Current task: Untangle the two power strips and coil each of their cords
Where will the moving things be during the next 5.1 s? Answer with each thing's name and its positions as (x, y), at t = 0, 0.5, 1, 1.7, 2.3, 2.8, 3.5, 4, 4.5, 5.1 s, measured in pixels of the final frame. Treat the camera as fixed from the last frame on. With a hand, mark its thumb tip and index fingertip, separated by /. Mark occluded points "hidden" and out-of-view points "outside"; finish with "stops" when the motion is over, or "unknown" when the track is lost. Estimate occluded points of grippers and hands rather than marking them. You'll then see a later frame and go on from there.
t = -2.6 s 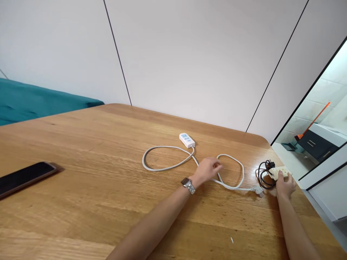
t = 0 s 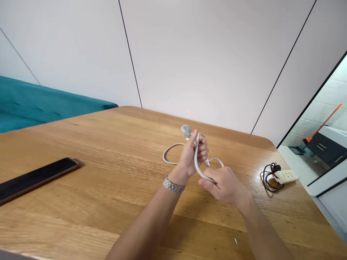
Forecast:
white power strip with grey cord: (197, 148) (196, 143) (208, 153) (218, 155) (228, 163) (230, 164) (234, 164) (246, 166) (232, 157) (233, 156)
right hand: (197, 184)/(206, 191) (212, 187)/(220, 189) (244, 145)/(244, 150) (218, 160)/(221, 171) unknown

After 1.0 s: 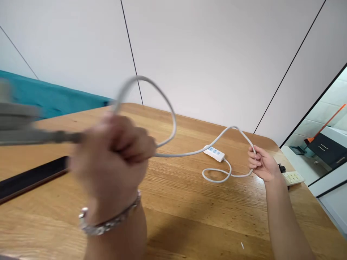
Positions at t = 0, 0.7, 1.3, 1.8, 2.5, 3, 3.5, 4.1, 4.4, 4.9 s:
white power strip with grey cord: (214, 153) (225, 156) (234, 164) (237, 165) (241, 165) (251, 167) (237, 158) (239, 156) (238, 156) (236, 154)
left hand: (117, 115)/(109, 154) (219, 133)/(220, 143) (227, 156)/(228, 158) unknown
right hand: (251, 146)/(251, 151) (227, 161)/(229, 173) unknown

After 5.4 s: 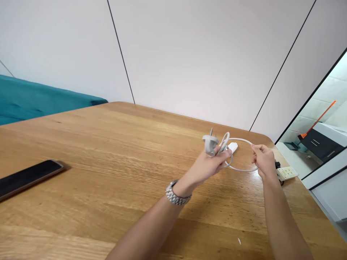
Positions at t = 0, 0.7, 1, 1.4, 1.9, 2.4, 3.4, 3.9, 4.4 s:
white power strip with grey cord: (232, 148) (229, 173) (238, 171) (244, 180) (233, 200) (245, 205) (237, 212) (216, 199) (195, 191)
left hand: (233, 149)/(219, 160) (188, 121)/(190, 125) (137, 114)/(141, 112) (218, 148)/(207, 157) (227, 172)/(227, 172) (230, 181)/(228, 179) (238, 182)/(236, 177) (224, 154)/(218, 167) (214, 162)/(210, 167)
right hand: (251, 144)/(253, 150) (195, 182)/(200, 189) (213, 176)/(215, 187) (230, 150)/(231, 155) (227, 148)/(226, 152) (226, 156)/(230, 160) (238, 149)/(224, 160) (231, 155)/(235, 153) (221, 164)/(222, 159)

